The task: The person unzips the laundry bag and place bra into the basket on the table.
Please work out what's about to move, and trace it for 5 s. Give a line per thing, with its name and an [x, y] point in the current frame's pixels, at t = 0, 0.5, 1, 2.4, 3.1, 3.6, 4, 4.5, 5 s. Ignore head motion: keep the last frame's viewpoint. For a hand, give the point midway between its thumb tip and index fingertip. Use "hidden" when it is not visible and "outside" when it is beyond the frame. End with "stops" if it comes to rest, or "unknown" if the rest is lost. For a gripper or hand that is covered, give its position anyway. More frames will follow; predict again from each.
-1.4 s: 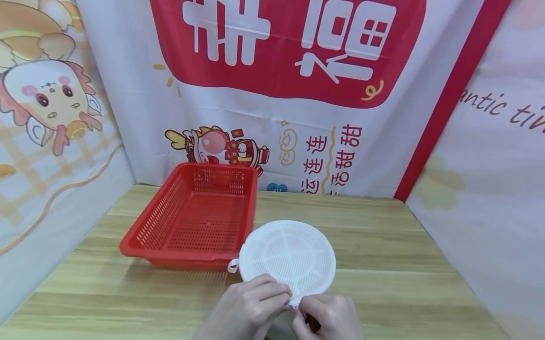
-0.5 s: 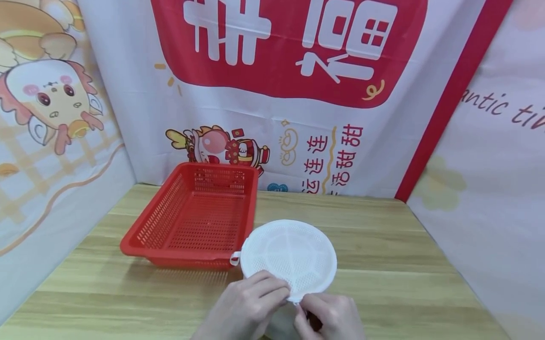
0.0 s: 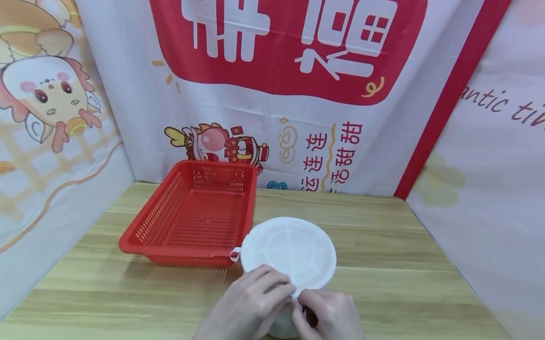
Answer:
left hand: [291, 297] [284, 297] [287, 296] [278, 284] [273, 285] [284, 288] stops
right hand: [300, 312] [301, 312] [297, 309] [288, 305] [293, 306] [296, 306] [296, 309] stops

